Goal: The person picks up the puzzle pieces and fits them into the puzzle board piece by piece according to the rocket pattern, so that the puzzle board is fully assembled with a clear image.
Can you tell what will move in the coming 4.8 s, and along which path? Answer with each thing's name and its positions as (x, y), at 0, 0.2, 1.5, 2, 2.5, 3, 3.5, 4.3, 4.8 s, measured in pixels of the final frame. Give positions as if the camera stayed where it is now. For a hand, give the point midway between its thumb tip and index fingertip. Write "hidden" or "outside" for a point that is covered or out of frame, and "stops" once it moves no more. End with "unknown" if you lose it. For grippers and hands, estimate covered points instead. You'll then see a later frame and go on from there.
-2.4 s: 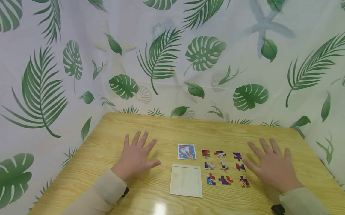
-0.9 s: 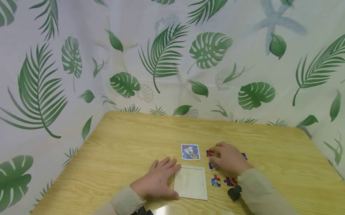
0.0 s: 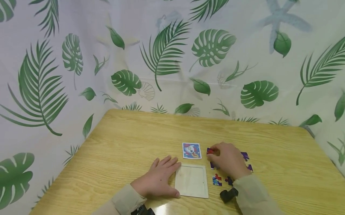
red and purple corner puzzle piece: (210, 151) (208, 152) (182, 170) stops
right hand: (211, 149) (208, 150) (188, 167) (190, 171) (190, 168) (196, 164) (218, 151) (229, 149) (229, 150)

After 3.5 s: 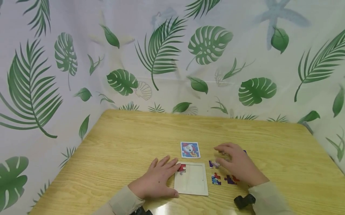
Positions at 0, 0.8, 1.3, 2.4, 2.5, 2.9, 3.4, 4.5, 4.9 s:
purple, white and red edge puzzle piece: (225, 152) (225, 152) (226, 152) (215, 155) (209, 158) (195, 166) (190, 167) stops
right hand: (216, 149) (228, 147) (228, 148) (219, 151) (214, 153) (200, 161) (195, 163) (196, 163) (205, 157)

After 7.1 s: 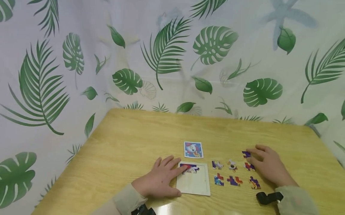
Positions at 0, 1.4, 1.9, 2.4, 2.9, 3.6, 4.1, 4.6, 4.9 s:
dark purple corner puzzle piece: (246, 154) (233, 153) (205, 165) (201, 167) stops
right hand: (245, 149) (231, 149) (206, 162) (203, 164) (203, 165) (203, 165) (202, 166) (203, 165) (205, 164)

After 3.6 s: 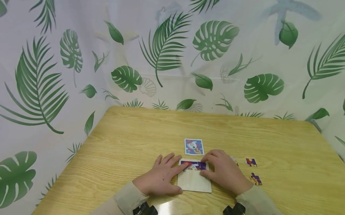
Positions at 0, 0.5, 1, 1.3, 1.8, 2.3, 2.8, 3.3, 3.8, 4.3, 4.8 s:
white and purple edge puzzle piece: (218, 162) (218, 162) (218, 162) (218, 162) (218, 162) (218, 161) (217, 162) (215, 162) (201, 167) (187, 172) (185, 172)
right hand: (204, 163) (203, 163) (204, 162) (205, 161) (220, 155) (221, 157) (220, 158) (219, 159) (206, 163) (194, 167) (192, 168)

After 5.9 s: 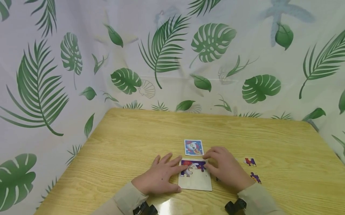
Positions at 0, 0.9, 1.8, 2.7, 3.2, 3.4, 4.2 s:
white center puzzle piece with dark spot: (232, 161) (232, 161) (233, 161) (231, 160) (231, 161) (229, 162) (200, 171)
right hand: (206, 158) (228, 152) (234, 155) (233, 157) (232, 157) (229, 158) (205, 166)

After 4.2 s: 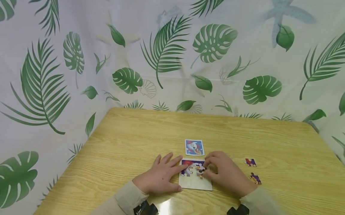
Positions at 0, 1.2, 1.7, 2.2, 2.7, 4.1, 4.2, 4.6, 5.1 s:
right hand: (206, 166) (200, 168) (200, 167) (199, 166) (200, 167) (251, 155) stops

